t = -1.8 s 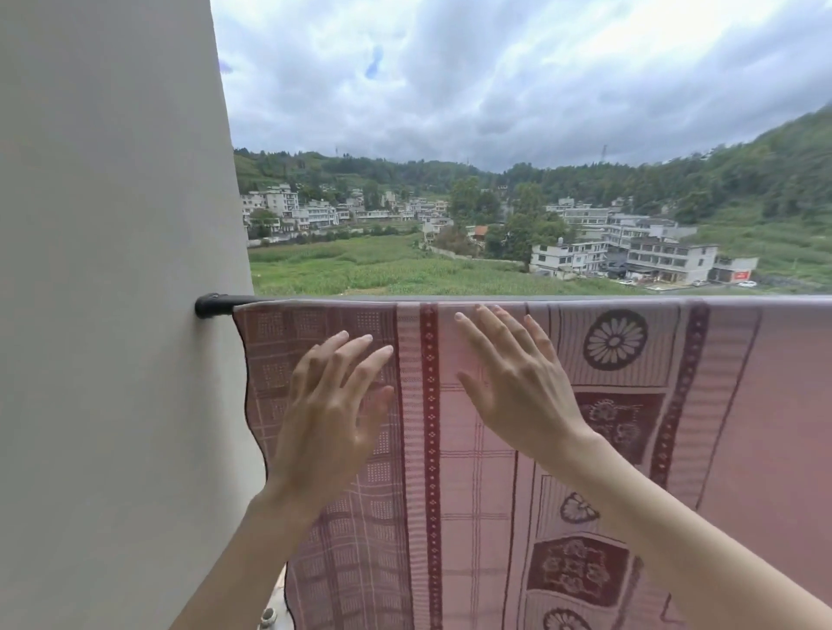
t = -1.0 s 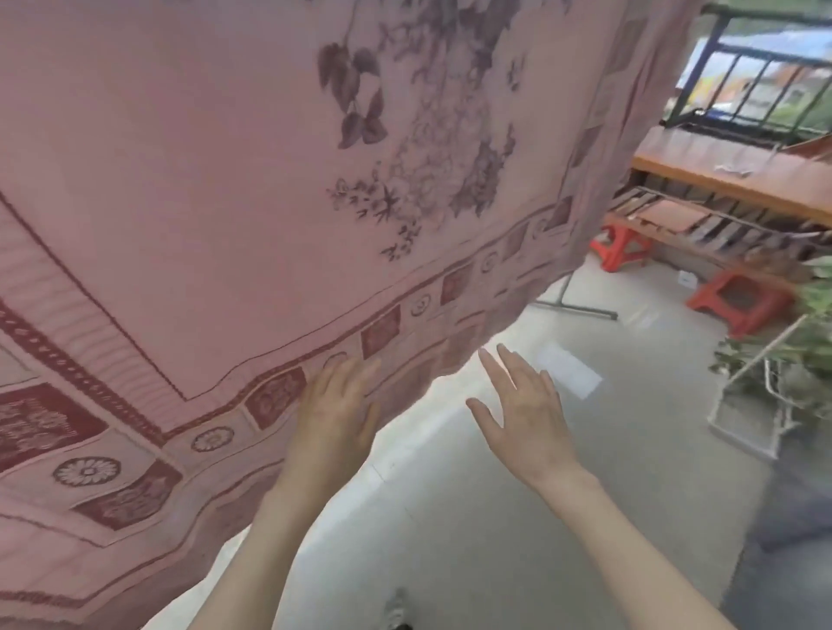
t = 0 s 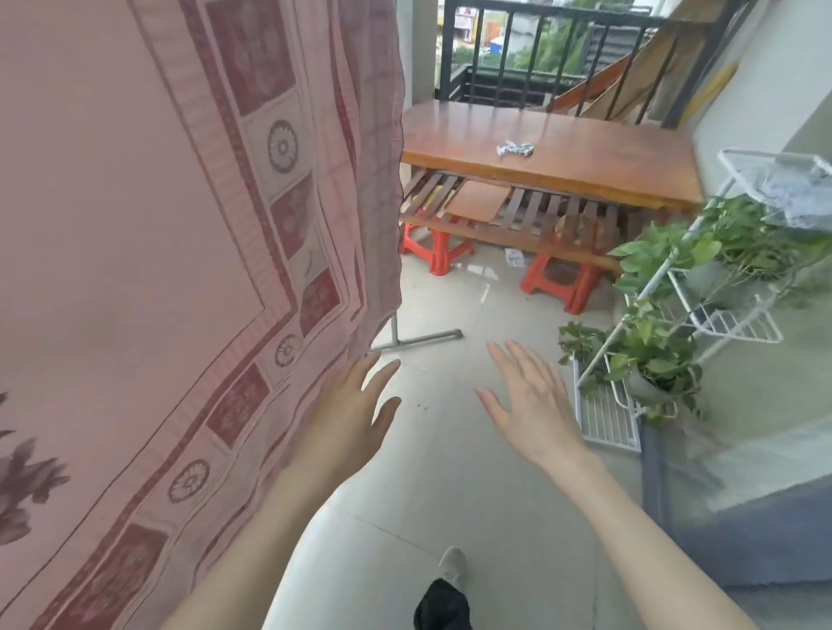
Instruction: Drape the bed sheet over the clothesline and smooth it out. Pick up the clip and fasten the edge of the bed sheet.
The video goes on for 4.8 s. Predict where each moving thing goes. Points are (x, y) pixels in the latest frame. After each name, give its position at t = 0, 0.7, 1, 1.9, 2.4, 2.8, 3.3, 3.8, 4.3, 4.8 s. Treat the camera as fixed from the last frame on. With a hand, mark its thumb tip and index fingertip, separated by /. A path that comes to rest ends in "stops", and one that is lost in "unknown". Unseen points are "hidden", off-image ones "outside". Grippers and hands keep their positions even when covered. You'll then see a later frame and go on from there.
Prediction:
pink patterned bed sheet: (169, 273) (169, 273) (169, 273) (169, 273) (169, 273) (169, 273) (169, 273) (373, 40) (379, 19) (385, 6)
white plastic clip: hidden (499, 151) (499, 151) (499, 151) (502, 151) (472, 148) (437, 149) (387, 112) (389, 95) (388, 120)
white plastic clip: hidden hidden (547, 83) hidden hidden (490, 137) (449, 122) (400, 88) (400, 81) (401, 73)
left hand: (394, 397)/(392, 371) (488, 190)/(480, 189) (515, 140)/(506, 137) (505, 150)/(494, 149) (500, 151)/(497, 156) (471, 149)/(473, 150) (438, 148)/(436, 151) (397, 93)/(399, 95) (386, 70)/(380, 68) (380, 49)/(383, 51)
right hand: (480, 382)/(491, 337) (530, 181)/(532, 163) (554, 130)/(558, 117) (523, 150)/(514, 146) (526, 159)/(519, 153) (481, 136)/(475, 142) (436, 133)/(433, 141) (382, 98)/(391, 98) (379, 72)/(386, 51) (383, 88)/(377, 82)

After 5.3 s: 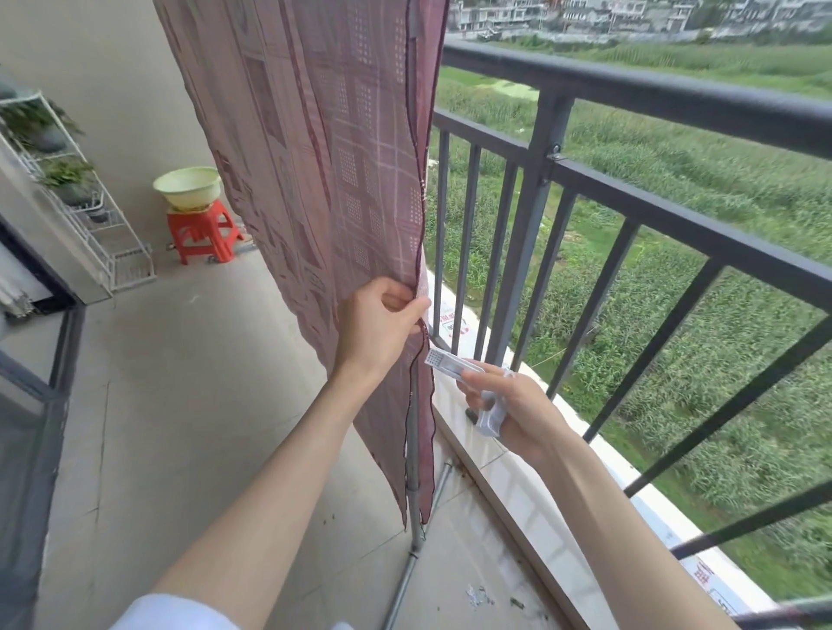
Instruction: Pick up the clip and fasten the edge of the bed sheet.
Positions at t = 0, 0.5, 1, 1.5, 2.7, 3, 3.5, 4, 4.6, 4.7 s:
pink patterned bed sheet: (325, 182) (324, 183) (324, 186) (338, 203) (359, 387) (358, 395) (361, 402) (364, 408) stops
white plastic clip: (454, 366) (456, 302) (438, 285) stops
white plastic clip: (493, 413) (507, 334) (477, 318) (485, 435) hidden hidden hidden hidden (432, 535) (433, 529)
left hand: (426, 297)/(419, 299) (419, 306)/(415, 306) (428, 323)/(428, 323) (414, 386)/(408, 383) (407, 484)/(401, 500) (406, 487)/(407, 494) (411, 492)/(408, 496) (416, 482)/(418, 500) (413, 489)/(410, 498) (413, 488)/(410, 499)
right hand: (457, 378)/(447, 367) (462, 319)/(475, 299) (431, 296)/(453, 276) (444, 424)/(456, 387) (427, 491)/(425, 483) (423, 485)/(419, 484) (423, 504)/(421, 482) (419, 516)/(435, 497) (441, 540)/(433, 535) (433, 534)/(428, 530)

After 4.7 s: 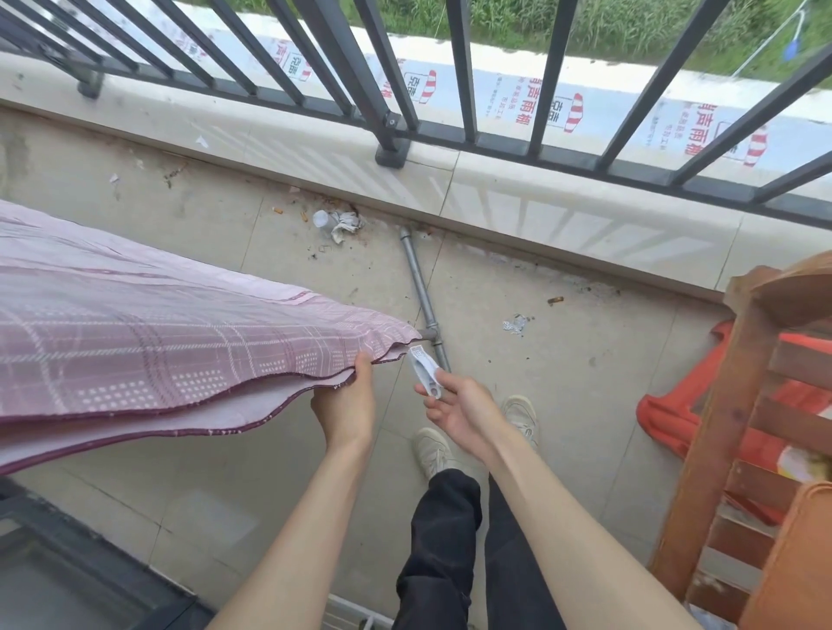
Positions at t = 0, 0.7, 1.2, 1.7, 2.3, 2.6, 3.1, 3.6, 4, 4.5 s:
pink patterned bed sheet: (169, 338) (158, 340) (158, 328) outside stops
white plastic clip: (426, 370) (393, 372) (386, 365) (392, 385) (392, 385) (392, 385) (392, 385) (392, 385) (392, 385) hidden
left hand: (358, 352)/(367, 365) (362, 357)/(371, 362) (376, 376)/(388, 381) (510, 587)/(528, 507) outside outside outside unknown
right hand: (432, 372)/(421, 376) (404, 373)/(395, 385) (415, 370)/(403, 384) outside/(735, 627) outside outside outside unknown

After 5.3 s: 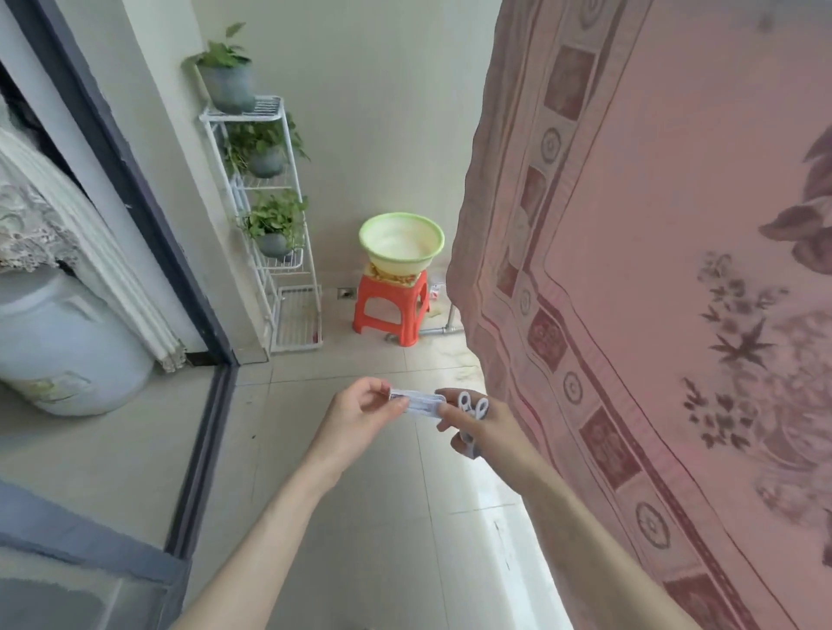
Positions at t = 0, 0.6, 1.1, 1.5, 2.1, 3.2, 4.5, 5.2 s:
pink patterned bed sheet: (676, 299) (676, 299) (676, 299) (676, 299) (539, 87) (511, 68) (503, 59) (511, 68)
white plastic clip: (417, 403) (430, 202) (460, 141) (469, 122) (481, 122) (480, 104) hidden (485, 91)
white plastic clip: (472, 418) (453, 198) (477, 135) (480, 114) (491, 113) (483, 91) (493, 68) (492, 68)
left hand: (405, 399)/(397, 395) (392, 204)/(395, 201) (416, 137)/(421, 133) (449, 114)/(455, 112) (499, 80)/(506, 77) (496, 74)/(508, 81) (505, 59)/(506, 67) (515, 89)/(512, 82)
right hand: (435, 406)/(430, 404) (436, 197)/(431, 200) (468, 134)/(466, 139) (476, 118)/(473, 117) (488, 112)/(496, 112) (485, 94)/(499, 90) (501, 66)/(502, 74) (502, 73)/(496, 76)

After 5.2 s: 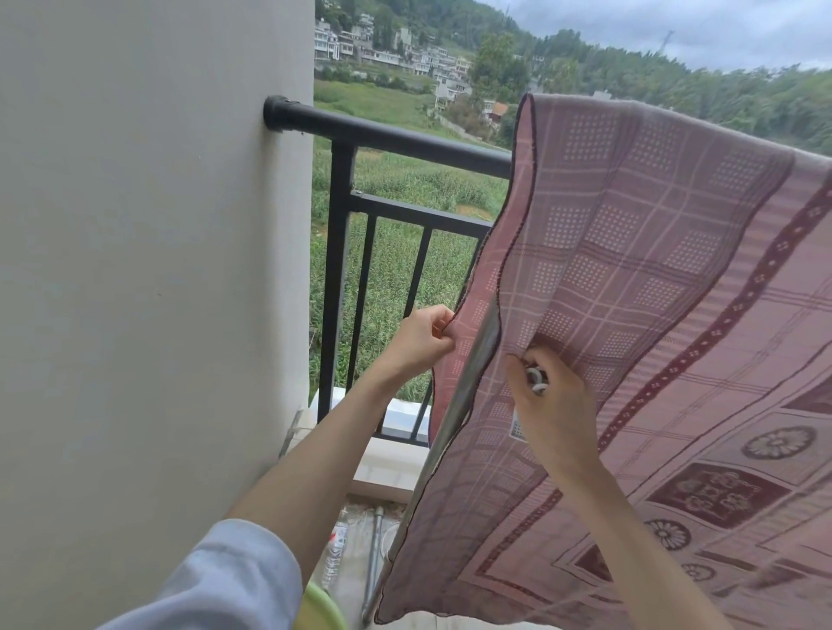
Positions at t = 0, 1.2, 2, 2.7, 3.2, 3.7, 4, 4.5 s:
pink patterned bed sheet: (657, 377) (655, 381) (659, 386) (659, 374) (660, 368) (652, 363) (625, 373) (555, 442)
white plastic clip: (519, 423) (491, 415) (469, 421) (445, 443) (443, 420) (450, 412) (432, 394) (435, 398)
white plastic clip: (536, 379) (507, 369) (480, 466) (452, 532) (422, 515) (417, 498) (436, 530) hidden
left hand: (457, 340)/(461, 337) (457, 379)/(458, 366) (454, 372)/(453, 384) (455, 372)/(450, 376) (453, 368)/(448, 380) (443, 371)/(439, 389) (403, 388)/(416, 391) (388, 480)/(401, 466)
right hand: (507, 356)/(511, 376) (475, 348)/(473, 372) (481, 412)/(482, 413) (441, 461)/(416, 477) (435, 442)/(405, 447) (435, 427)/(406, 428) (437, 464)/(413, 471) (397, 490)/(416, 511)

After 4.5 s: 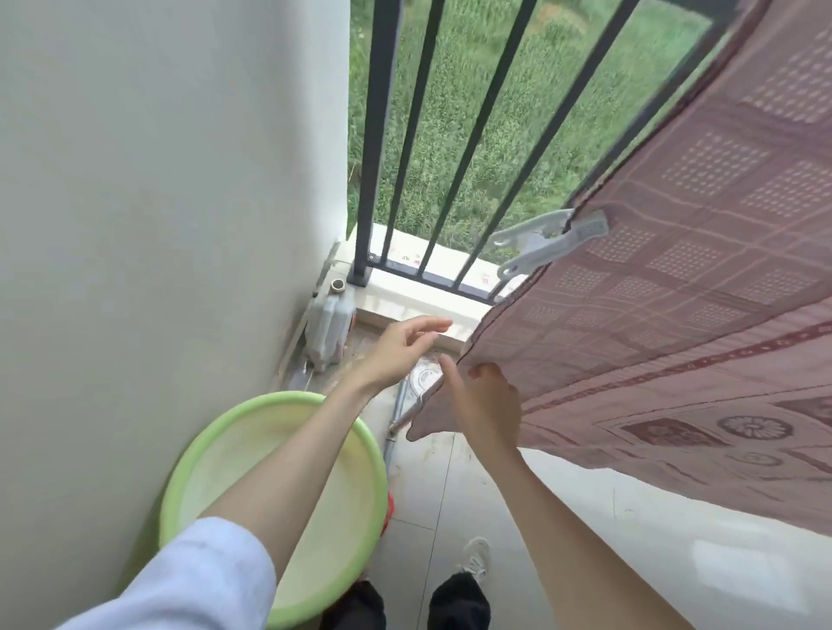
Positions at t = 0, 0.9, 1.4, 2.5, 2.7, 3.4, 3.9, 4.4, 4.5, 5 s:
pink patterned bed sheet: (676, 325) (672, 327) (680, 323) (642, 324) (640, 318) (647, 297) (652, 301) (648, 307) (640, 310) (637, 303)
white plastic clip: hidden hidden hidden hidden (473, 440) (465, 420) (437, 393) (441, 381) (441, 379) (436, 366)
left hand: (436, 335)/(453, 322) (461, 332)/(466, 334) (463, 271)/(472, 283) (448, 366)/(454, 357) (453, 357)/(455, 350) (450, 355)/(447, 364) (456, 356)/(448, 368) (442, 359)/(443, 370) (441, 359)/(440, 374) (431, 366)/(427, 368)
right hand: (447, 348)/(464, 372) (485, 385)/(488, 410) (485, 376)/(473, 392) (475, 386)/(457, 370) (489, 395)/(467, 405) (469, 413)/(467, 414) (432, 400)/(409, 414) (435, 387)/(422, 398) (433, 385)/(419, 394) (438, 396)/(426, 395)

